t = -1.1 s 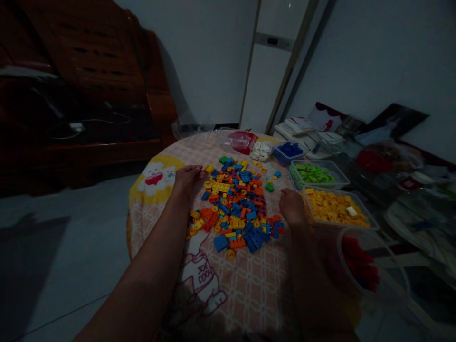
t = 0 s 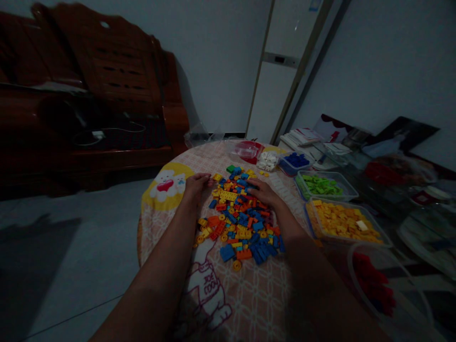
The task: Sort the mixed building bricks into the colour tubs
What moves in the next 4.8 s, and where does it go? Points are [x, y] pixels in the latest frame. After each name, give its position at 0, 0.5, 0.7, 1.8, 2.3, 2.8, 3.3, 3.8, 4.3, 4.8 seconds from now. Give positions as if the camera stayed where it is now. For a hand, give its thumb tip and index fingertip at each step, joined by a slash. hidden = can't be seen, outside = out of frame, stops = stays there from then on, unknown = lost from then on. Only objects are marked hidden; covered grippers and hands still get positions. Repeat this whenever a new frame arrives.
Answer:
orange-yellow brick: [317, 242] [317, 242] [317, 242] [291, 236] [285, 224] hidden hidden hidden hidden hidden
right hand: [247, 190]/[243, 184] [261, 220]/[257, 207] [286, 235]/[284, 221] [289, 238]/[284, 229] [285, 227]/[281, 213] [257, 235]/[250, 227] [250, 210]/[242, 202] [249, 213]/[241, 207] [241, 230]/[238, 228] [272, 199]/[271, 199]

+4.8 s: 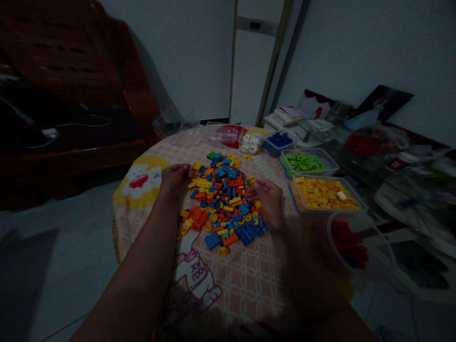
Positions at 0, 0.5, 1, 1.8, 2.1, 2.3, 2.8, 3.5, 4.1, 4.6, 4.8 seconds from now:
right hand: [254, 182]/[253, 182] [273, 178]/[273, 175] [215, 226]/[208, 218] [203, 237]/[195, 224] [202, 235]/[195, 227] [218, 214]/[211, 207] [247, 194]/[240, 186] [229, 213]/[225, 216] [232, 231]/[225, 229] [239, 210]/[236, 207] [237, 207]/[238, 203]

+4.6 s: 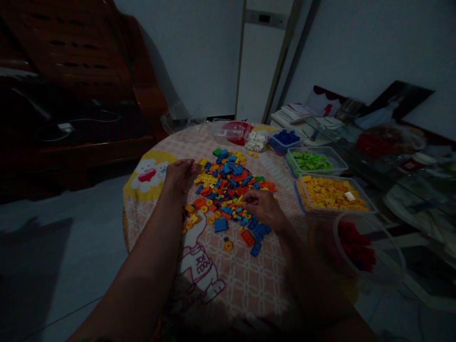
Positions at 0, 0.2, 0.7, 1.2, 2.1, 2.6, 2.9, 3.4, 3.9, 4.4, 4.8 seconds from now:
small lime green brick: hidden hidden hidden hidden hidden hidden hidden [215, 209] [313, 179] hidden hidden
left hand: [194, 163]/[192, 162] [193, 163]/[192, 162] [193, 163]/[192, 161] [193, 163]/[193, 162] [184, 159]/[181, 156] stops
right hand: [244, 206]/[241, 204] [242, 203]/[243, 199] [315, 173]/[315, 172] [260, 185]/[257, 184] [202, 236]/[191, 232] [207, 221]/[198, 216] [209, 222]/[203, 222] [216, 210]/[209, 209] [308, 179]/[306, 169] [221, 210]/[214, 210] [218, 214]/[210, 215]

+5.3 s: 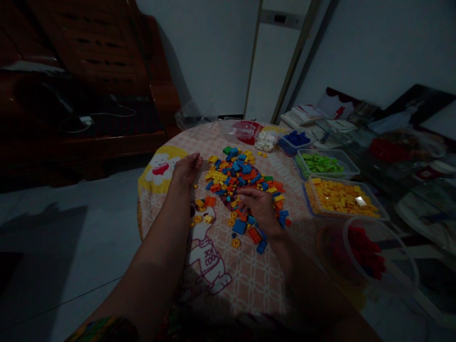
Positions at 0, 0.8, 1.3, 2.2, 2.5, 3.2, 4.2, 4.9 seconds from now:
small lime green brick: hidden hidden hidden [240, 197] [307, 175] hidden hidden hidden
right hand: [238, 196]/[236, 194] [280, 183]/[272, 176] [235, 207]/[231, 210] [241, 198]/[238, 201] [306, 178]/[303, 175] [276, 202]/[274, 202] [323, 186]/[336, 176] [273, 205]/[269, 201]

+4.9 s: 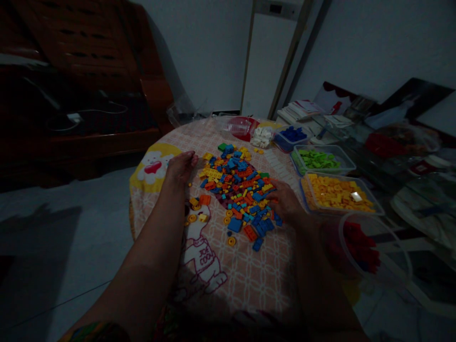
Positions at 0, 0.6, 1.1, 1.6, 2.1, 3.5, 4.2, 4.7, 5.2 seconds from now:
right hand: [269, 203]/[265, 199] [272, 192]/[269, 191] [282, 182]/[279, 177] [233, 189]/[228, 179] [234, 199]/[232, 205] [240, 180]/[233, 176] [287, 165]/[284, 163] [262, 183]/[254, 184] [267, 177]/[265, 180]

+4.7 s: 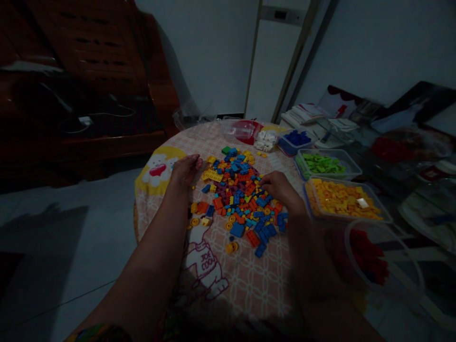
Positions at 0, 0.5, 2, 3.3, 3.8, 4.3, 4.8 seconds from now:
small lime green brick: hidden [271, 176] [335, 166] hidden hidden hidden hidden
left hand: [197, 158]/[197, 157] [199, 156]/[195, 157] [198, 158]/[196, 157] [208, 163]/[207, 160] stops
right hand: [265, 187]/[257, 188] [270, 181]/[268, 184] [332, 168]/[329, 160] [265, 177]/[260, 174] [276, 182]/[270, 180] [299, 171]/[292, 168] [277, 168]/[271, 163]

